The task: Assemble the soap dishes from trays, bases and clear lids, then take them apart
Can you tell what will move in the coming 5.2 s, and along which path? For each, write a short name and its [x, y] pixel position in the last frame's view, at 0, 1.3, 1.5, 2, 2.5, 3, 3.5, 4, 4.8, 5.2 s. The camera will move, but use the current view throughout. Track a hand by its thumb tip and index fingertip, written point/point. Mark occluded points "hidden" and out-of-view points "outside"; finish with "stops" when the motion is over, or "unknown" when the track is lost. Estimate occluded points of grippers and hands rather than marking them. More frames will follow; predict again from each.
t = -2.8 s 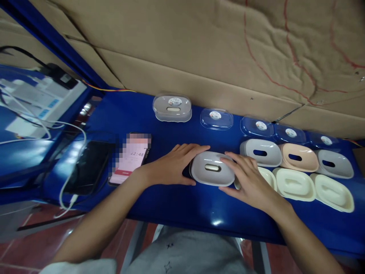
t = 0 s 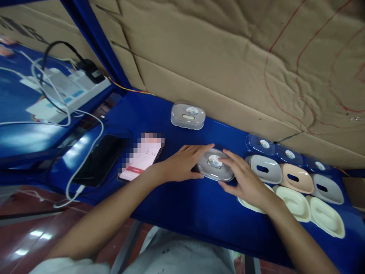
grey slotted soap tray: [216, 167] [218, 129] stops
grey slotted soap tray: [263, 169] [263, 169] [263, 169] [263, 169] [272, 170] [264, 171] [256, 175] [237, 177] stops
cream soap dish base: [253, 199] [253, 199] [253, 199] [256, 194] [238, 188] [227, 182] [226, 178] hidden hidden hidden
clear lid with sticker: [216, 163] [219, 126] stops
left hand: [205, 176]/[215, 146] [203, 167]/[214, 151] [203, 167]/[213, 153] [211, 186]/[228, 166] [218, 189]/[236, 167] [216, 192]/[217, 180] [217, 186]/[231, 158] [218, 187]/[233, 157] [217, 188]/[227, 160] [215, 187]/[228, 160]
right hand: [221, 180]/[217, 161] [224, 138]/[224, 122] [237, 144]/[237, 125] [254, 213]/[246, 206] [273, 171]/[264, 162] [262, 180]/[261, 164] [250, 188]/[254, 166] [230, 191]/[235, 165] [242, 188]/[243, 162] [261, 168]/[262, 153]

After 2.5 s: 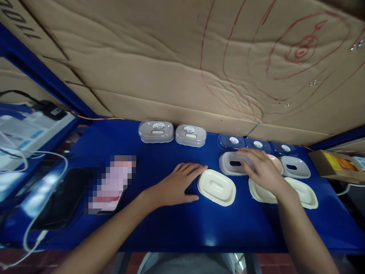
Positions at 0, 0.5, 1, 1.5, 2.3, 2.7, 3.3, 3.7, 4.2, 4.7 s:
grey slotted soap tray: [236, 163] [235, 166] [224, 171] [208, 178] [207, 179] stops
cream soap dish base: [217, 187] [207, 184] [204, 180] hidden hidden hidden hidden hidden hidden hidden
clear lid with sticker: [231, 142] [231, 142] [231, 142] [231, 142] [231, 142] [231, 142] [227, 155] [229, 155] [206, 176] [205, 177]
left hand: [198, 194]/[209, 168] [196, 197]/[195, 185] [196, 191]/[203, 161] [197, 192]/[203, 160] [197, 193]/[201, 164] [195, 192]/[202, 164] [192, 192]/[200, 164] [193, 193]/[200, 160] stops
right hand: [240, 163]/[233, 157] [237, 174]/[234, 159] [224, 185]/[223, 163] [208, 192]/[206, 167] [217, 187]/[213, 162] [235, 163]/[233, 149] [227, 163]/[231, 146] [227, 170]/[232, 151] [212, 194]/[207, 174] [212, 193]/[206, 174]

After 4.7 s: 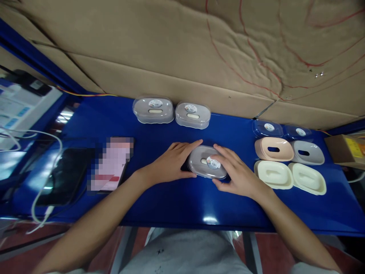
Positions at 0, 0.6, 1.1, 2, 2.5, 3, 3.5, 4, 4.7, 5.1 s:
grey slotted soap tray: [207, 164] [207, 164] [209, 160] [226, 122] stops
peach slotted soap tray: [274, 149] [274, 149] [274, 149] [274, 149] [274, 149] [270, 148] [263, 147] [255, 147] [242, 155] [219, 166]
cream soap dish base: [274, 175] [274, 175] [274, 175] [274, 175] [269, 173] [215, 170] [213, 173] [212, 173] [215, 169] [201, 164]
clear lid with sticker: [208, 161] [207, 161] [209, 158] [227, 119] stops
left hand: [197, 177]/[204, 142] [199, 175]/[206, 142] [199, 173]/[205, 142] [196, 170]/[205, 151] [197, 169]/[205, 150] [197, 176]/[207, 167] [189, 173]/[204, 162] [194, 177]/[204, 159] [195, 175]/[207, 147] [197, 177]/[205, 142]
right hand: [215, 178]/[208, 158] [214, 177]/[207, 156] [215, 174]/[212, 155] [247, 133]/[243, 117] [246, 178]/[239, 161] [268, 150]/[265, 138] [260, 150]/[256, 139] [249, 157]/[252, 140] [238, 168]/[247, 144] [218, 183]/[219, 156]

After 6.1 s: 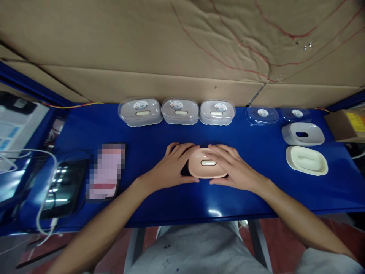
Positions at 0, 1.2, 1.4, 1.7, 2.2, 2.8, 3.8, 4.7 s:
peach slotted soap tray: [208, 164] [207, 163] [206, 163] [206, 162] [207, 162] [207, 162] [206, 162] [218, 156]
clear lid with sticker: [262, 115] [249, 131] [248, 131] [242, 137] [208, 159] [208, 160] [207, 160] [219, 154]
left hand: [198, 182]/[200, 147] [197, 178]/[200, 145] [197, 177]/[199, 145] [196, 177]/[199, 144] [198, 177]/[197, 140] [198, 178]/[199, 142] [197, 177]/[199, 144] [197, 174]/[200, 143]
right hand: [210, 182]/[203, 155] [243, 143]/[251, 123] [243, 145]/[250, 124] [240, 148]/[246, 129] [216, 178]/[211, 153] [214, 178]/[208, 153] [210, 178]/[205, 155] [225, 170]/[220, 150]

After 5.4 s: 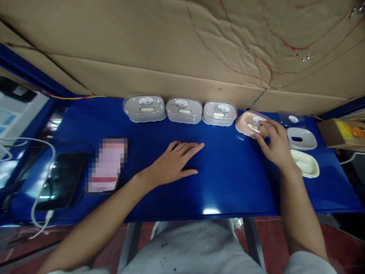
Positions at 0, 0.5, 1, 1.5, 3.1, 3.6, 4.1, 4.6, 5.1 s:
grey slotted soap tray: [301, 139] [301, 139] [283, 135] [288, 143] [270, 146] [237, 152] [222, 155] [212, 164] [212, 165]
cream soap dish base: [305, 164] [305, 164] [278, 161] [238, 156] [238, 156] [238, 156] [218, 168] hidden hidden
left hand: [198, 170]/[204, 145] [198, 169]/[204, 147] [197, 170]/[203, 150] [197, 170]/[203, 151] [197, 170]/[201, 153] [197, 170]/[201, 153] [197, 170]/[203, 149] [199, 182]/[208, 149] [200, 179]/[208, 150]
right hand: [256, 136]/[259, 121] [277, 131]/[279, 123] [278, 144]/[274, 138] [264, 141]/[260, 136] [265, 156]/[274, 136] [240, 167]/[239, 141] [224, 172]/[221, 146] [213, 183]/[207, 159] [213, 183]/[206, 162]

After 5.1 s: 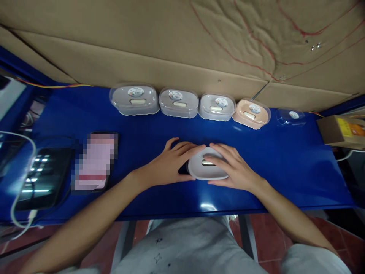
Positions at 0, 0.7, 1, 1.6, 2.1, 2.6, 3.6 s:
left hand: [196, 176]/[205, 147] [196, 179]/[204, 146] [195, 177]/[204, 146] [195, 181]/[204, 148] [195, 180]/[205, 147] [191, 172]/[204, 147] [187, 173]/[202, 145]
right hand: [209, 181]/[202, 159] [208, 178]/[202, 156] [209, 178]/[206, 153] [209, 182]/[205, 153] [211, 180]/[206, 156] [209, 177]/[203, 155] [209, 179]/[207, 148]

